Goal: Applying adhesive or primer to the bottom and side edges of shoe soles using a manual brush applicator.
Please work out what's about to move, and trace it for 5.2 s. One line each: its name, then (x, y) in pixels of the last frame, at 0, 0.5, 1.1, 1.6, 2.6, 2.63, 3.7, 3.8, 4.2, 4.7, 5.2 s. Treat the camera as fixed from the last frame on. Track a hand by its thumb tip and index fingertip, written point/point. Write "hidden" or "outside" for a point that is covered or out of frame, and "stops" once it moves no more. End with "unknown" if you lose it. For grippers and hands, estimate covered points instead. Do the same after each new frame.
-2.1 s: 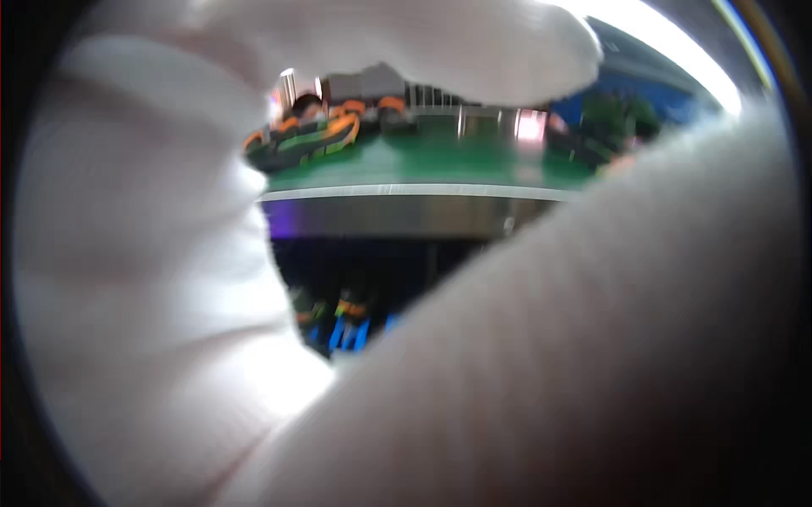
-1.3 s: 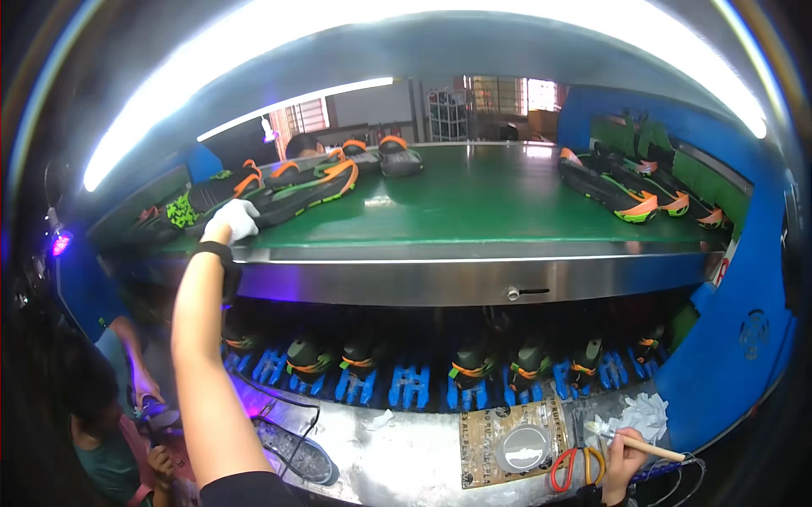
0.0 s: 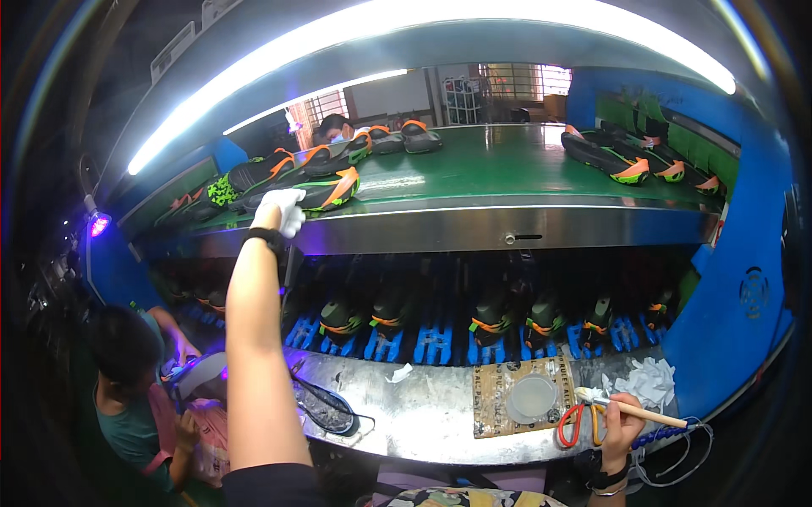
wooden-handled glue brush: (631, 408) (631, 412) (582, 385) (594, 384) (559, 387) (560, 387) (585, 352) (594, 340) (673, 386) (670, 438) (671, 389)
black shoe sole with orange heel: (306, 194) (308, 213) (397, 365) (429, 324) (470, 304) (472, 304) (504, 335) (512, 338) (531, 362) (583, 158) (583, 158)
left hand: (306, 194)/(299, 208) (292, 216)/(299, 212) (383, 397)/(417, 359) (401, 341)/(433, 327) (478, 335)/(474, 298) (477, 334)/(475, 298) (500, 335)/(510, 318) (509, 336)/(518, 320) (524, 322)/(550, 327) (528, 129)/(518, 146) (419, 154)/(429, 142)
right hand: (609, 406)/(613, 399) (610, 410)/(614, 402) (556, 390)/(557, 388) (564, 388)/(566, 383) (529, 397)/(528, 391) (530, 396)/(530, 390) (551, 348)/(551, 342) (561, 334)/(561, 328) (657, 378)/(660, 369) (655, 427)/(659, 421) (656, 383)/(658, 376)

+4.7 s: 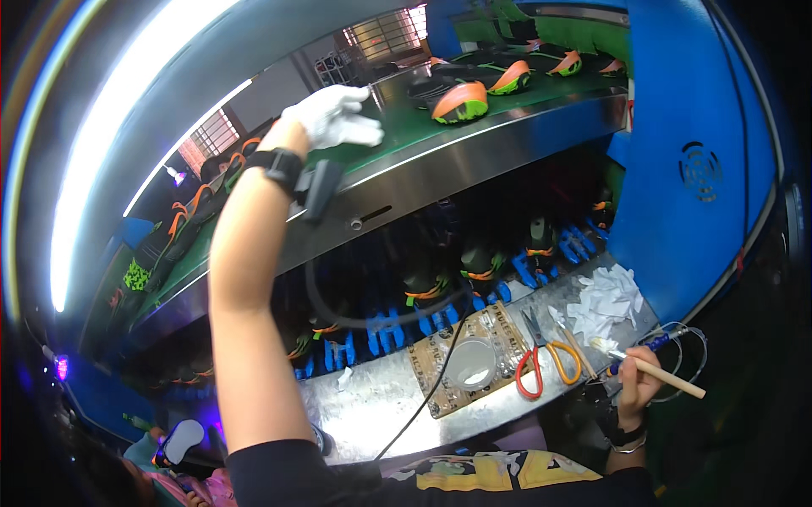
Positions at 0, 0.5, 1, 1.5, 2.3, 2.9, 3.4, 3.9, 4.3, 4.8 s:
wooden-handled glue brush: (648, 369) (631, 317) (620, 321) (582, 339) (522, 342) (527, 346) (482, 336) (475, 338) (480, 358) (471, 364)
black shoe sole with orange heel: (280, 147) (275, 138) (268, 178) (271, 163) (383, 414) (384, 420) (404, 449) (404, 452) (412, 447) (419, 436)
left hand: (368, 89)/(366, 110) (269, 159)/(277, 141) (256, 164)/(247, 175) (251, 143)/(267, 142) (337, 397)/(387, 383) (349, 391)/(392, 379) (370, 403)/(407, 392) (380, 401)/(411, 392) (383, 400)/(411, 395) (389, 392)/(412, 384)
right hand: (627, 362)/(630, 354) (611, 315)/(611, 306) (596, 320)/(597, 313) (547, 344)/(548, 338) (495, 356)/(496, 353) (502, 362)/(502, 359) (453, 355)/(451, 349) (444, 357)/(442, 352) (454, 380)/(453, 375) (439, 373)/(439, 371)

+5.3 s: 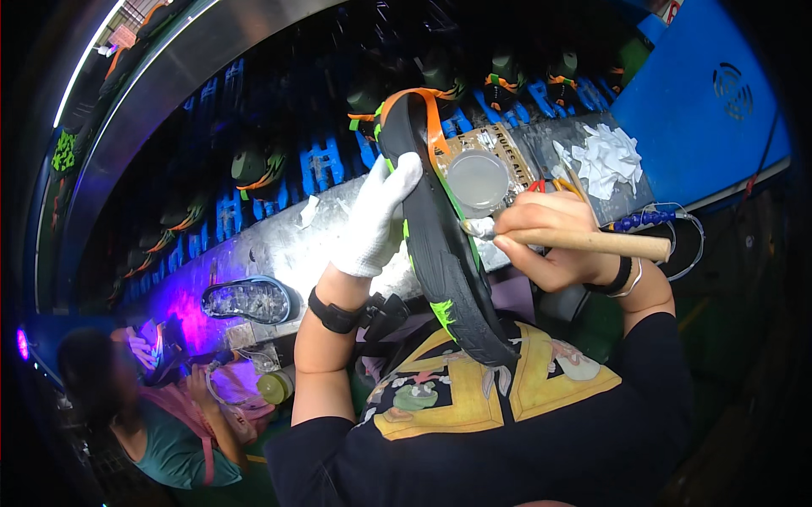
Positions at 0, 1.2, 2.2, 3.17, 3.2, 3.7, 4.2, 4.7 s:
wooden-handled glue brush: (565, 238) (595, 155) (599, 184) (612, 156) (612, 155) (612, 166) (593, 156) (531, 157)
black shoe sole with orange heel: (440, 231) (312, 182) outside outside outside outside hidden hidden
black shoe sole with orange heel: hidden outside outside outside outside outside outside (340, 248)
left hand: (412, 159)/(426, 154) (191, 138)/(264, 81) outside outside outside outside outside (305, 217)/(356, 191)
right hand: (507, 238)/(512, 238) (576, 156)/(570, 151) (588, 183)/(582, 181) (603, 151)/(597, 153) (602, 150)/(596, 151) (599, 164)/(593, 161) (553, 160)/(552, 155) (501, 171)/(502, 170)

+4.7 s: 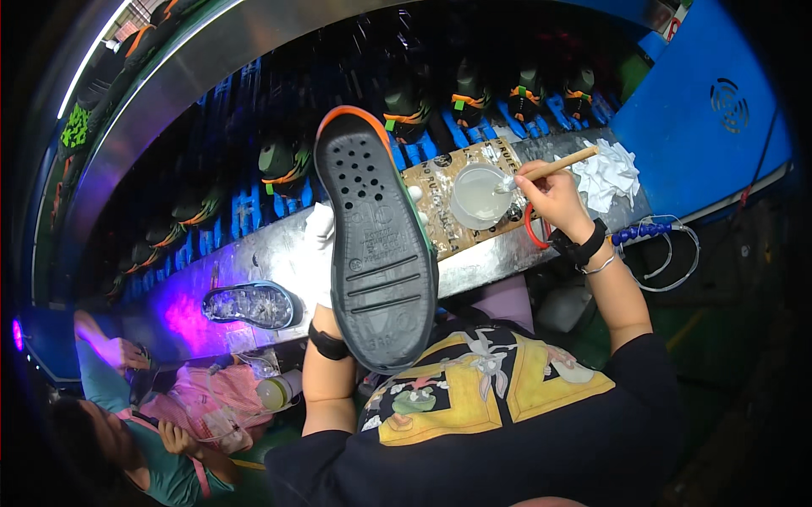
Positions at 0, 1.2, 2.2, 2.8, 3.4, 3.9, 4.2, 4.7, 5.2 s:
wooden-handled glue brush: (548, 169) (524, 136) (539, 136) (542, 233) (547, 133) (574, 151) (593, 197) (595, 212) (589, 201)
black shoe sole with orange heel: (376, 241) (430, 290) (430, 273) (423, 232) (426, 244) (369, 202) (161, 25) outside outside
left hand: (342, 209)/(391, 189) (392, 241)/(414, 225) (402, 215)/(423, 205) (401, 175)/(407, 152) (404, 186)/(412, 156) (312, 149)/(348, 132) (126, 43)/(139, 12) outside outside
right hand: (520, 180)/(521, 179) (482, 155)/(481, 150) (494, 159)/(493, 156) (488, 233)/(490, 231) (505, 143)/(502, 138) (549, 153)/(543, 150) (577, 195)/(571, 191) (580, 211)/(575, 207) (573, 200)/(569, 197)

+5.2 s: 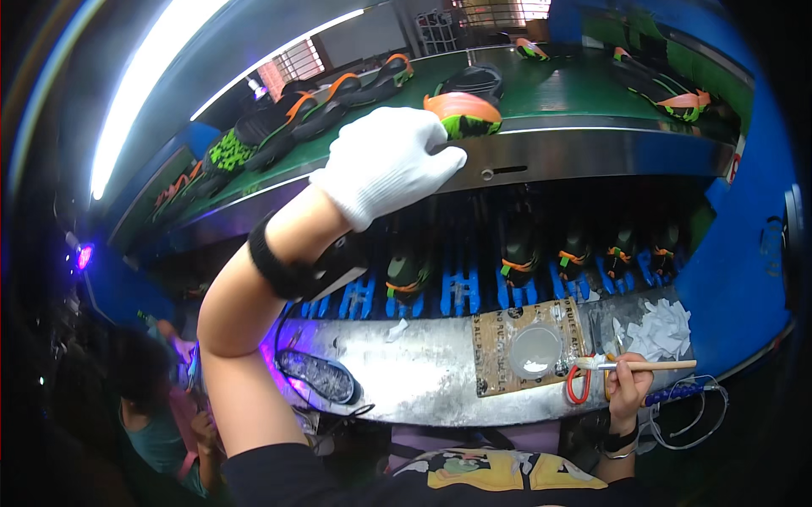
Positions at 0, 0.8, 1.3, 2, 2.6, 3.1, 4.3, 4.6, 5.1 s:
wooden-handled glue brush: (634, 365) (647, 347) (640, 344) (627, 340) (591, 341) (596, 329) (574, 345) (579, 334) (557, 381)
black shoe sole with orange heel: (467, 101) (485, 46) stops
black shoe sole with orange heel: (378, 82) (394, 76) (412, 107) (411, 207) (398, 353) (441, 385) (463, 415) stops
left hand: (451, 156)/(429, 147) (404, 92)/(393, 85) (414, 101)/(399, 101) (424, 241)/(430, 215) (379, 357)/(427, 313) (439, 289)/(460, 291) (449, 364)/(468, 355) (458, 364)/(481, 358) (468, 367)/(480, 345)
right hand: (621, 363)/(619, 360) (635, 344)/(633, 344) unknown

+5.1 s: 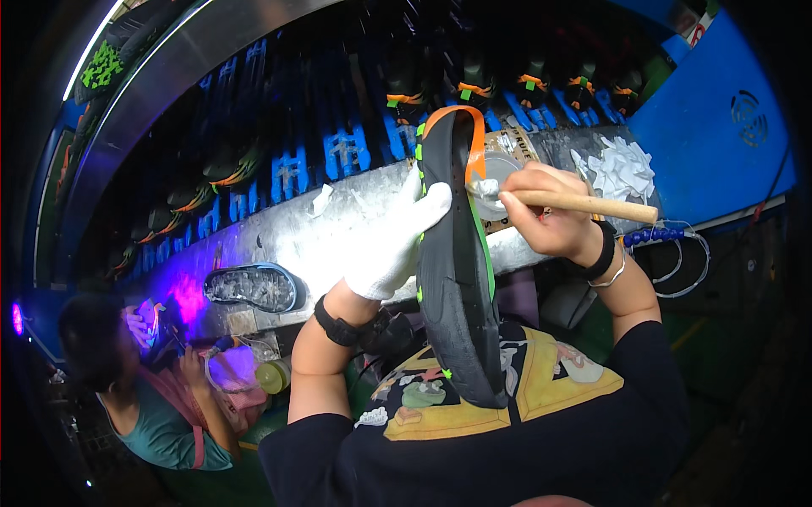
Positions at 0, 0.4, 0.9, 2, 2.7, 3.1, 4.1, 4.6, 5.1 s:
wooden-handled glue brush: (562, 200) (582, 251) (580, 138) (618, 209) (610, 187) (621, 176) (628, 214) (631, 230) (558, 170)
black shoe sole with orange heel: (457, 260) (446, 231) (452, 249) outside outside outside outside outside hidden
black shoe sole with orange heel: hidden hidden hidden outside outside outside outside (188, 54) (271, 240)
left hand: (446, 192)/(449, 170) (439, 162)/(432, 135) (449, 186)/(450, 151) outside outside outside outside (177, 37)/(209, 37) (253, 249)/(295, 191)
right hand: (510, 194)/(512, 195) (522, 250)/(523, 245) (544, 138)/(540, 133) (600, 205)/(594, 202) (594, 184)/(587, 183) (605, 173)/(601, 172) (615, 210)/(609, 204) (620, 226)/(613, 221) (526, 177)/(525, 176)

